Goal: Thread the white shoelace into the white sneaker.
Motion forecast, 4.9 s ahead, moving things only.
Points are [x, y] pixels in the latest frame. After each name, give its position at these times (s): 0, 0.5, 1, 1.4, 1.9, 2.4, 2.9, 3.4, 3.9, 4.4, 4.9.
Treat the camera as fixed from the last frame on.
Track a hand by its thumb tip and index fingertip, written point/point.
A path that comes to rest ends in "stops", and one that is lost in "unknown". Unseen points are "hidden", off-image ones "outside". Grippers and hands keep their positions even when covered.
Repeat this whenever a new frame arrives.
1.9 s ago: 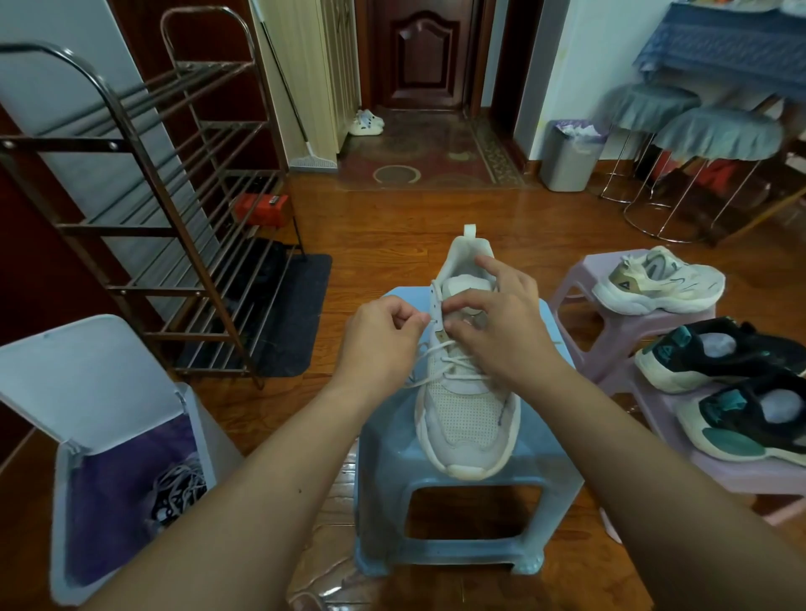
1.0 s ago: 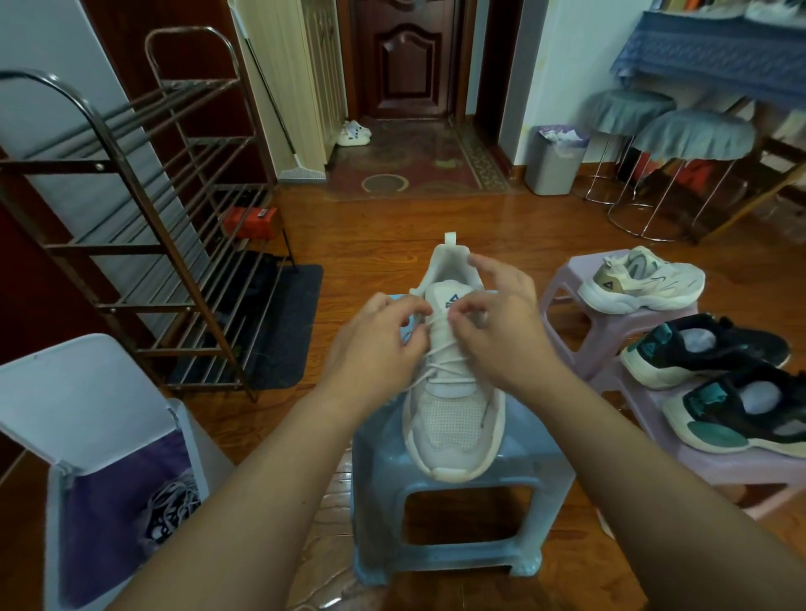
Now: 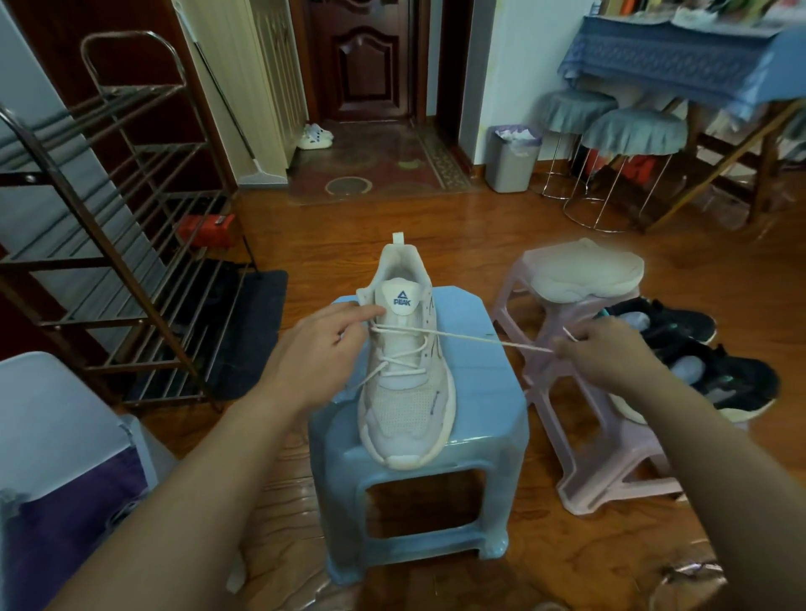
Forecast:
white shoelace: [422, 343] [402, 354] [352, 347] [397, 357] [392, 359] [399, 358] [409, 361] [406, 360] [398, 358] [402, 357] [414, 346]
left hand: [355, 319]/[383, 308] [401, 303]/[430, 317] [258, 299]/[267, 295] [385, 331]/[379, 349] [384, 335]/[370, 351] [333, 306]/[353, 295] [385, 313]/[382, 323] [392, 314]/[394, 320] [394, 315]/[401, 314] [391, 311]/[396, 315] [361, 317]/[396, 311]
right hand: [559, 341]/[568, 365] [411, 303]/[400, 287] [400, 333]/[422, 340] [416, 342]/[426, 350] [400, 339]/[412, 353] [439, 313]/[431, 317] [428, 316]/[418, 311] [421, 326]/[417, 322] [417, 324]/[417, 320] [412, 319]/[413, 327] [504, 276]/[499, 298]

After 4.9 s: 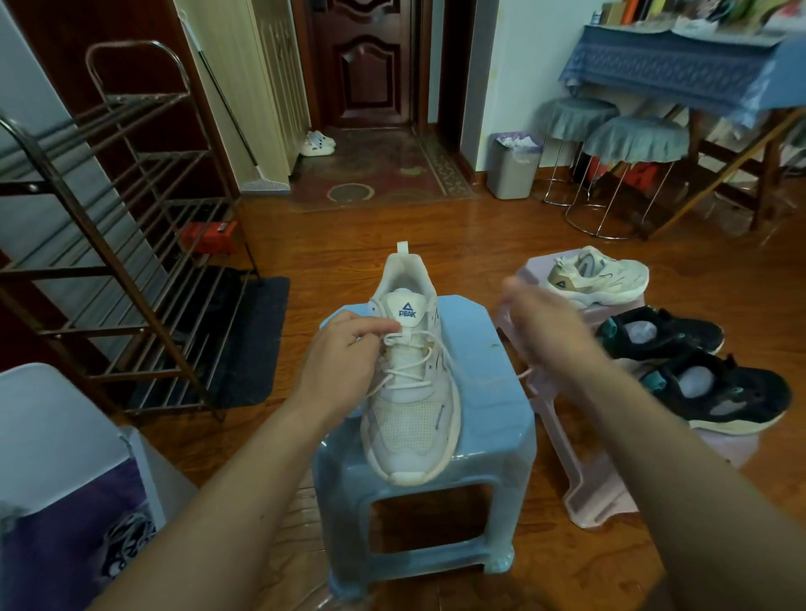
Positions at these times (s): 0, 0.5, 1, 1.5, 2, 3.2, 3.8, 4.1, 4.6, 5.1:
white shoelace: [418, 358] [432, 350] [430, 355] [435, 354] [393, 336] [384, 363] [409, 348] [404, 353] [389, 364] [380, 360]
left hand: [365, 329]/[400, 322] [376, 339]/[401, 321] [412, 313]/[423, 304] [426, 313]/[429, 299] [290, 267]/[297, 269] [353, 302]/[360, 309] [392, 302]/[369, 312] [366, 318]/[370, 318] [374, 318]/[375, 315] [367, 314]/[374, 314]
right hand: [510, 287]/[505, 310] [504, 344]/[515, 365] [465, 324]/[460, 327] [441, 315]/[439, 326] [434, 301]/[426, 301] [390, 302]/[376, 294] [449, 252]/[432, 252] [413, 280]/[398, 274] [390, 312]/[386, 307] [383, 291]/[381, 294]

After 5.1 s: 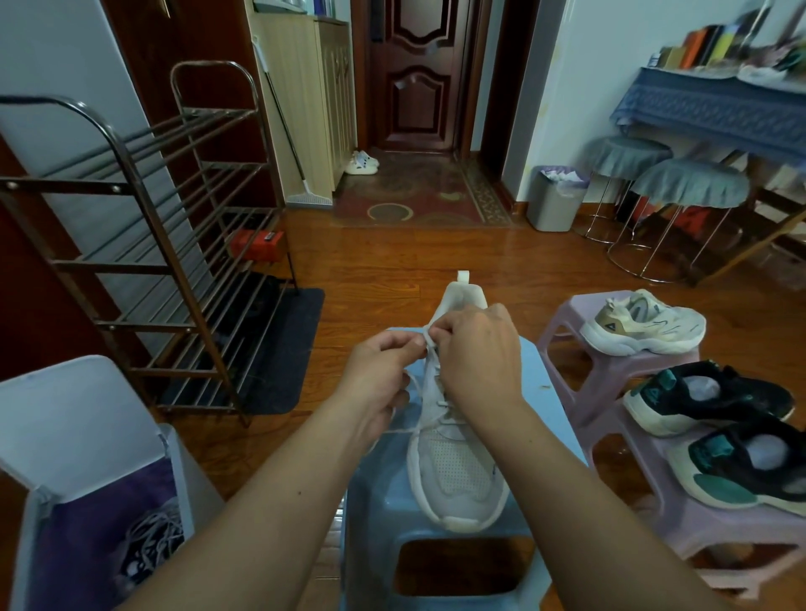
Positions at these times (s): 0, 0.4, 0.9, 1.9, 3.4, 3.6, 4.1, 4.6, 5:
white PEAK sneaker: [453, 412] [458, 410] [458, 410] [462, 427] [471, 416] [475, 416] [472, 414] [475, 415] [453, 413]
white shoelace: [431, 391] [383, 336] [377, 339] [407, 390] [478, 429] [483, 423] [481, 424] [481, 422] [450, 412]
left hand: [422, 342]/[429, 342] [214, 338]/[229, 323] [236, 330]/[235, 319] [414, 357]/[440, 329] [472, 383]/[484, 383] [475, 399]/[483, 401] [469, 398]/[489, 398] [472, 391]/[475, 397] [431, 391]/[447, 392]
right hand: [441, 320]/[436, 322] [466, 316]/[450, 317] [458, 334]/[442, 306] [441, 369]/[416, 365] [503, 402]/[498, 415] [504, 391]/[503, 407] [493, 396]/[493, 408] [489, 406]/[483, 416] [464, 412]/[467, 423]

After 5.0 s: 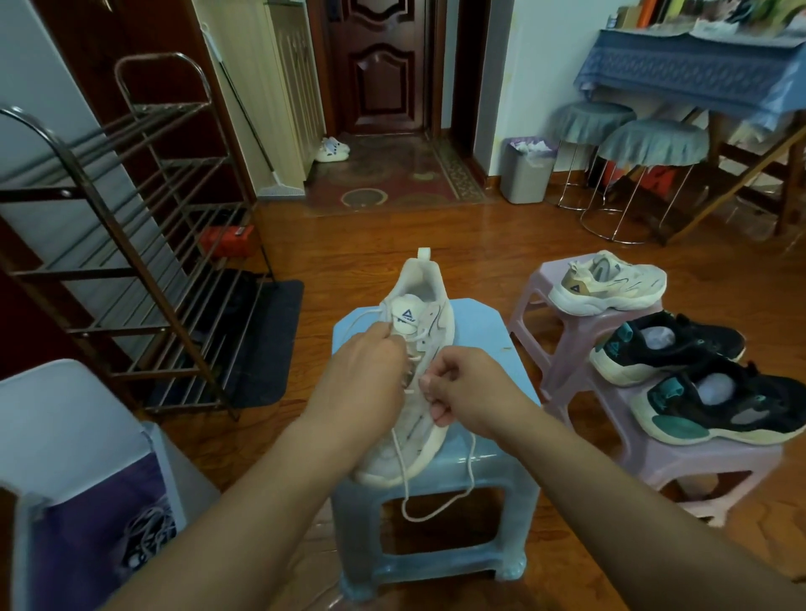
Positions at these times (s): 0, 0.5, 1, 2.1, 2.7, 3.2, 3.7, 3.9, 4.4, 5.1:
white PEAK sneaker: [411, 378] [410, 377] [409, 376] [409, 377] [409, 377] [409, 377] [432, 381] stops
white shoelace: [409, 378] [392, 358] [405, 376] [406, 378] [379, 364] [400, 368] [404, 388] [411, 385] [429, 384] [434, 385]
left hand: [389, 360]/[404, 360] [266, 293]/[276, 294] [396, 347]/[375, 344] [397, 388]/[371, 394] [223, 319]/[214, 351] [374, 383]/[366, 388] [367, 352]/[375, 348] [395, 371]/[399, 377] [405, 366]/[406, 375] [423, 357]/[439, 345]
right hand: [424, 377]/[426, 386] [467, 361]/[416, 338] [468, 362]/[417, 339] [467, 360]/[417, 338] [469, 360]/[415, 339] [460, 371]/[421, 328] [468, 344]/[447, 327] [450, 354]/[437, 355] [433, 360]/[422, 353] [423, 358]/[419, 358]

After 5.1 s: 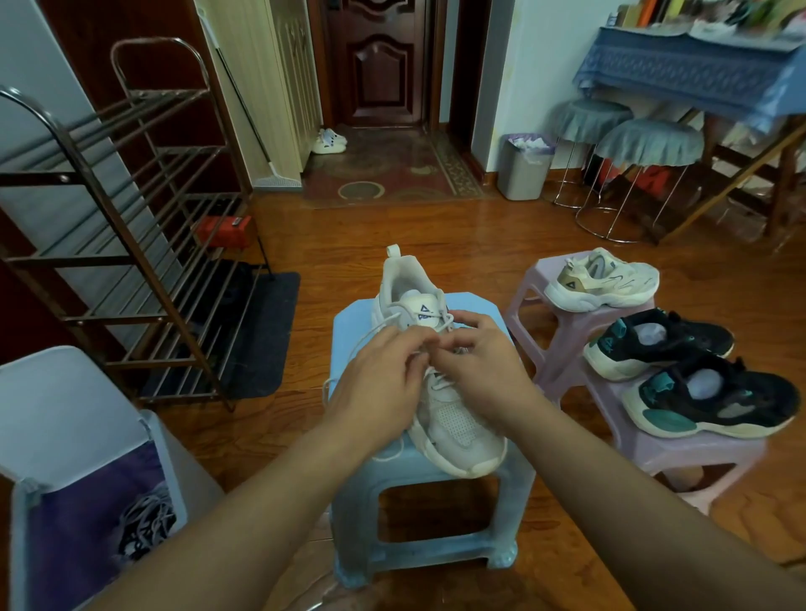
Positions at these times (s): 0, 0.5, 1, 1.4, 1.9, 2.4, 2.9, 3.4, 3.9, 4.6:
white shoelace: [436, 375] [443, 357] [456, 349] [452, 359] [420, 355] [420, 358] [431, 354] [436, 345] [433, 343] [426, 345]
left hand: [426, 348]/[441, 336] [424, 366]/[433, 339] [431, 379]/[432, 340] [447, 377]/[444, 345] [412, 356]/[393, 351] [403, 353]/[387, 350] [413, 338]/[424, 326] [411, 344]/[425, 325] [416, 344]/[428, 319] [412, 330]/[415, 316]
right hand: [425, 348]/[422, 349] [523, 299]/[523, 306] [576, 331]/[589, 344] [528, 324]/[535, 319] [438, 353]/[455, 356] [436, 350]/[452, 359] [480, 326]/[471, 322] [455, 319]/[452, 330] [452, 325]/[448, 335] [442, 327]/[437, 335]

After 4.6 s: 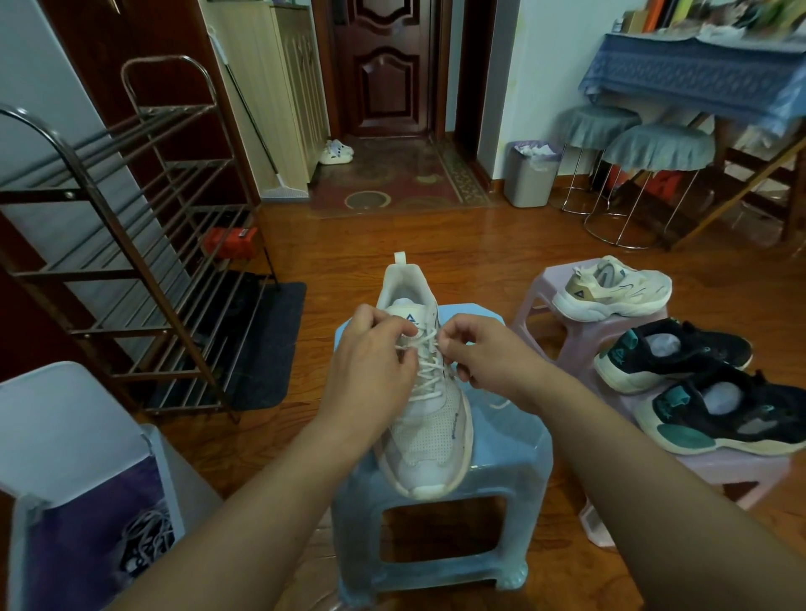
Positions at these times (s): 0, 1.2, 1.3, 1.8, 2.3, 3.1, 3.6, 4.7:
white PEAK sneaker: [422, 384] [419, 383] [420, 383] [417, 383] [398, 433] [413, 386] stops
white shoelace: [427, 360] [392, 337] [384, 335] [355, 355] [403, 349] [417, 365] [414, 366] [407, 370]
left hand: [413, 345]/[416, 331] [290, 288]/[292, 289] [238, 294]/[247, 282] [60, 332]/[62, 332] [345, 269]/[357, 273] [412, 336]/[415, 338] [398, 339]/[400, 336] [394, 337]/[393, 340]
right hand: [443, 341]/[439, 349] [453, 361]/[415, 316] [455, 365]/[416, 320] [470, 361]/[418, 320] [407, 309]/[348, 320] [430, 342]/[429, 344] [434, 345]/[436, 350] [431, 348]/[413, 339]

